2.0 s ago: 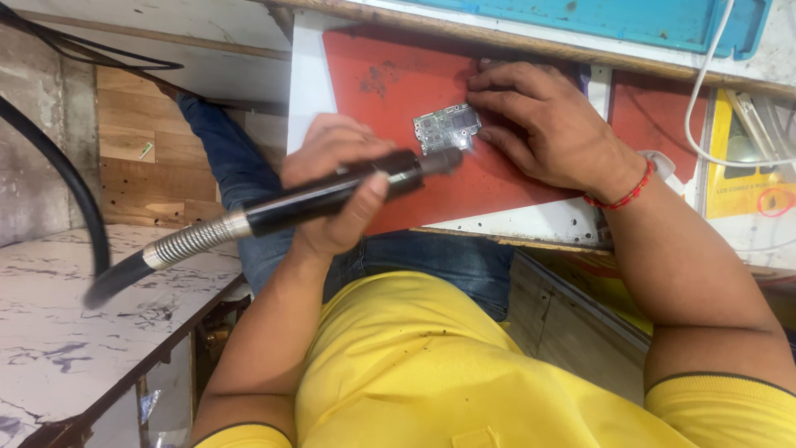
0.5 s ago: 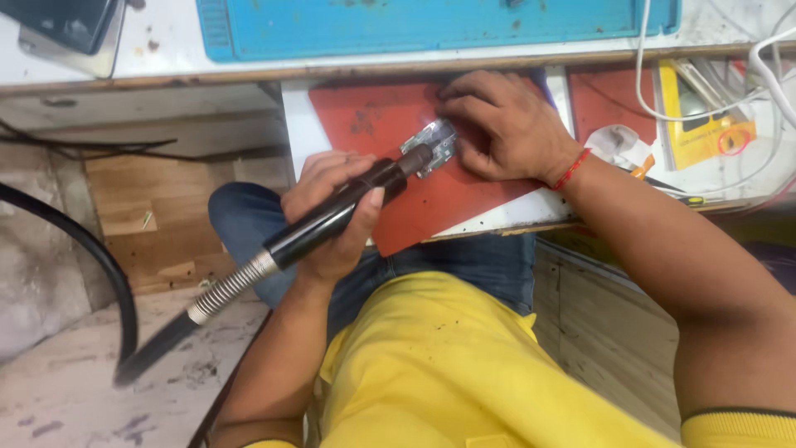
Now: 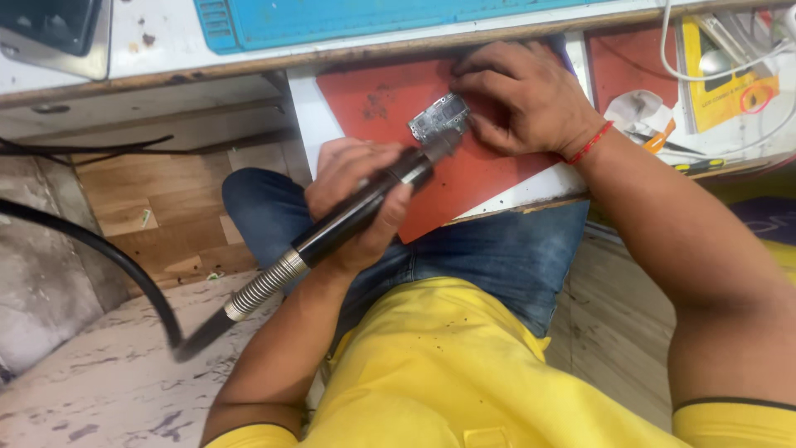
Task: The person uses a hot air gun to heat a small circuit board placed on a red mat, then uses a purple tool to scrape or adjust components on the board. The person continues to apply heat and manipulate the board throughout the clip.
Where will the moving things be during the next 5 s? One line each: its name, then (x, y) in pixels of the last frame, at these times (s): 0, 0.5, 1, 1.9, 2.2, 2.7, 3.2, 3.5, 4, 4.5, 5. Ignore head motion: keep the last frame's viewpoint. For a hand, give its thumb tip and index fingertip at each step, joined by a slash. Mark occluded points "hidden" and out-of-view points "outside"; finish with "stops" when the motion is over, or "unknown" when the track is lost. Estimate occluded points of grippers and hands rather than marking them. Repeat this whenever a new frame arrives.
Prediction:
black hot air gun: (351, 217) (347, 222) (353, 225) (345, 228) (334, 226) (359, 239) (340, 230) (340, 228) (352, 238) (329, 226) (338, 231)
small circuit board: (439, 121) (444, 129) (454, 142) (432, 134) (439, 135) (438, 140) (440, 139) (434, 146) (434, 138) (430, 135) (435, 141)
left hand: (410, 188)/(395, 157) (398, 180)/(379, 153) (404, 192)/(391, 167) (400, 191)/(383, 164) (389, 194)/(372, 162) (417, 214)/(401, 181) (390, 188)/(372, 162) (391, 192)/(367, 161) (409, 211)/(395, 182) (388, 199)/(376, 174) (392, 199)/(381, 177)
right hand: (475, 122)/(457, 88) (475, 126)/(464, 93) (476, 131)/(467, 105) (463, 132)/(446, 98) (467, 137)/(458, 104) (470, 137)/(458, 107) (465, 137)/(458, 106) (467, 142)/(454, 115) (467, 136)/(458, 108) (466, 136)/(458, 106) (467, 141)/(457, 114)

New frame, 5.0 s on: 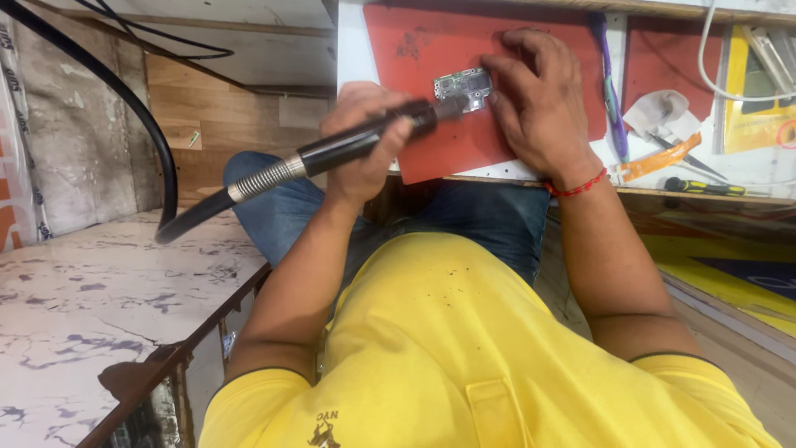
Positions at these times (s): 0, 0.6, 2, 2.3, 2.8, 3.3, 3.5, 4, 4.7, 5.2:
black hot air gun: (351, 146) (360, 149) (360, 147) (356, 144) (361, 151) (359, 147) (362, 150) (354, 139) (368, 148) (371, 147)
left hand: (409, 125)/(403, 104) (421, 134)/(413, 104) (422, 128)/(411, 98) (413, 116)/(402, 93) (423, 136)/(414, 107) (421, 132)/(410, 101) (424, 143)/(416, 112) (410, 116)/(396, 90) (428, 134)/(416, 105) (431, 131)/(418, 99)

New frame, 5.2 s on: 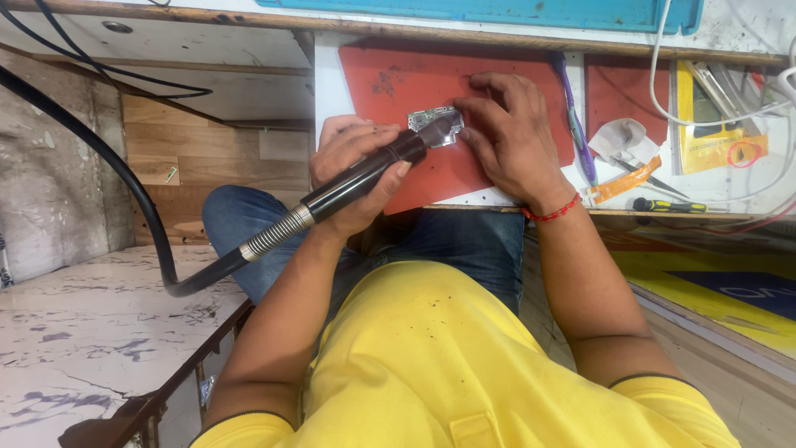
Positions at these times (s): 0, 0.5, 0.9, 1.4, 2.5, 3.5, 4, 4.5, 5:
black hot air gun: (352, 183) (341, 181) (334, 187) (326, 187) (321, 180) (332, 188) (316, 196) (311, 186) (319, 200)
small circuit board: (435, 126) (438, 124) (446, 112) (448, 123) (452, 119) (445, 112) (443, 112) (441, 113) (435, 111)
left hand: (408, 165)/(395, 136) (394, 158)/(383, 133) (387, 163)/(378, 137) (379, 160)/(366, 137) (371, 151)/(365, 132) (383, 165)/(372, 143) (368, 155)/(351, 136) (359, 153)/(348, 136) (378, 178)/(366, 148)
right hand: (464, 134)/(461, 105) (466, 131)/(464, 102) (475, 122)/(475, 93) (462, 144)/(458, 103) (569, 216)/(595, 163) (462, 132)/(443, 88) (466, 129)/(446, 87) (466, 128)/(441, 89) (463, 127)/(438, 85)

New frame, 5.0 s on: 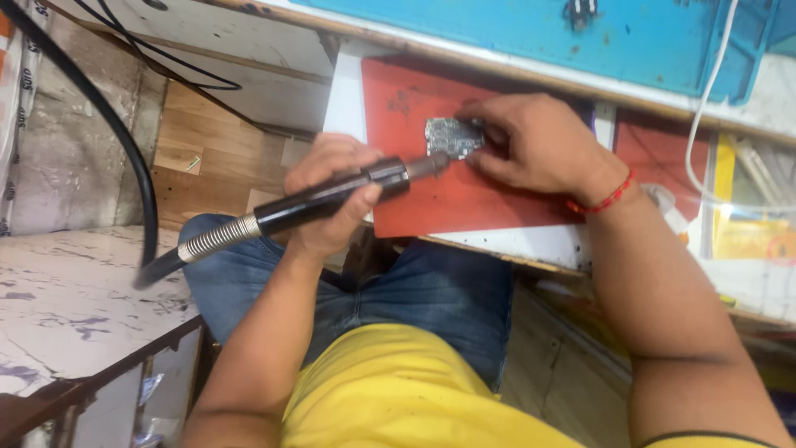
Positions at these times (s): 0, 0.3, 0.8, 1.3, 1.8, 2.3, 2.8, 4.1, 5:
black hot air gun: (317, 202) (308, 190) (300, 181) (306, 184) (300, 182) (301, 189) (308, 186) (320, 196) (319, 190)
small circuit board: (454, 138) (451, 146) (451, 136) (454, 139) (453, 140) (454, 142) (448, 141) (438, 138) (439, 145)
left hand: (381, 191)/(375, 160) (363, 164)/(356, 143) (352, 157)/(345, 138) (359, 141)/(348, 125) (352, 149)/(345, 130) (350, 157)/(345, 139) (367, 158)/(356, 138) (388, 188)/(379, 163) (381, 176)/(367, 150)
right hand: (479, 159)/(461, 113) (475, 164)/(458, 118) (482, 160)/(465, 119) (475, 158)/(460, 112) (474, 162)/(463, 116) (480, 162)/(469, 116) (477, 158)/(465, 116) (476, 147)/(465, 114) (495, 191)/(502, 146)

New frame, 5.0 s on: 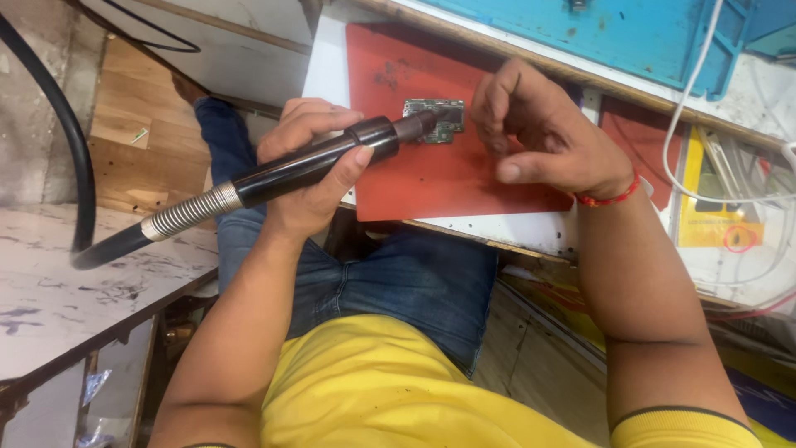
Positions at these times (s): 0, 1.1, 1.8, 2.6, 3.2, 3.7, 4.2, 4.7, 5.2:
black hot air gun: (298, 168) (290, 164) (302, 171) (306, 178) (286, 160) (302, 171) (301, 174) (293, 177) (308, 183)
left hand: (367, 154)/(352, 125) (359, 144)/(339, 114) (372, 154)/(358, 127) (370, 156)/(351, 141) (345, 138)/(334, 113) (370, 149)/(356, 126) (366, 155)/(345, 134) (361, 152)/(345, 122) (380, 175)/(370, 148)
right hand: (495, 172)/(500, 124) (470, 130)/(464, 99) (460, 138)/(454, 102) (464, 138)/(456, 97) (477, 132)/(465, 82) (494, 100)/(488, 94) (468, 132)/(463, 97) (477, 119)/(476, 48) (478, 134)/(470, 111)

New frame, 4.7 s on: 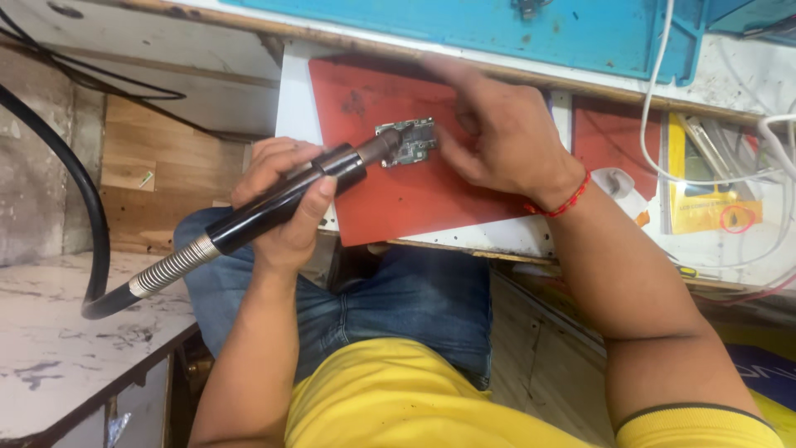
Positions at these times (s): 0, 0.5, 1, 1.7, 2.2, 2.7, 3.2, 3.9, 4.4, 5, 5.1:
black hot air gun: (271, 208) (286, 212) (291, 208) (267, 209) (259, 206) (272, 212) (280, 217) (273, 216) (272, 202) stops
left hand: (334, 177)/(317, 150) (355, 197)/(343, 172) (353, 187)/(334, 171) (330, 182)/(318, 163) (316, 172)/(308, 158) (336, 182)/(318, 157) (345, 195)/(331, 168) (337, 195)/(325, 171) (332, 181)/(317, 158) stops
right hand: (447, 130)/(435, 64) (452, 144)/(441, 122) (440, 152)/(429, 117) (449, 146)/(435, 111) (441, 144)/(430, 113) (438, 143)/(429, 113) (440, 143)/(429, 114) (440, 147)/(424, 109) (430, 217)/(424, 95) (432, 230)/(426, 102) (433, 229)/(424, 102)

